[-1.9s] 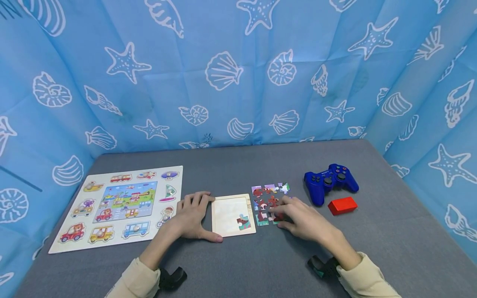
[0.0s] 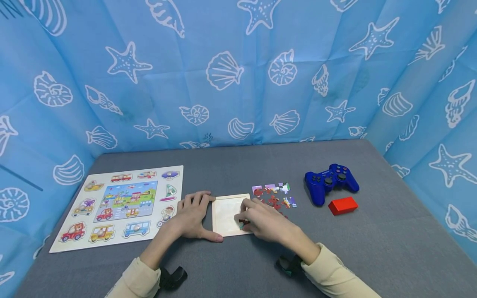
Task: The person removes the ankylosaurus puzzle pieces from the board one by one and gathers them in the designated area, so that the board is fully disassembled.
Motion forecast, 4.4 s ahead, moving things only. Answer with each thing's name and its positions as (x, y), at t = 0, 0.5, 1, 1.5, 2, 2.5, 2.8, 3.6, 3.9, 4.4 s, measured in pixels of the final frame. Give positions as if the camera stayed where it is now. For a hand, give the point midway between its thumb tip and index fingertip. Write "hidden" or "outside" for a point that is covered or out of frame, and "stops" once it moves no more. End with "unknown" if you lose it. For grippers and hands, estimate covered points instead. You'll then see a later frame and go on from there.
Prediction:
teal and red jigsaw puzzle piece: (244, 223) (244, 222) (244, 223) (244, 223) (243, 222) (255, 219) (266, 213) (302, 215) (294, 215) hidden
right hand: (245, 227) (245, 228) (246, 228) (247, 231) (245, 228) (256, 221) (271, 215) (301, 217) (294, 217) unknown

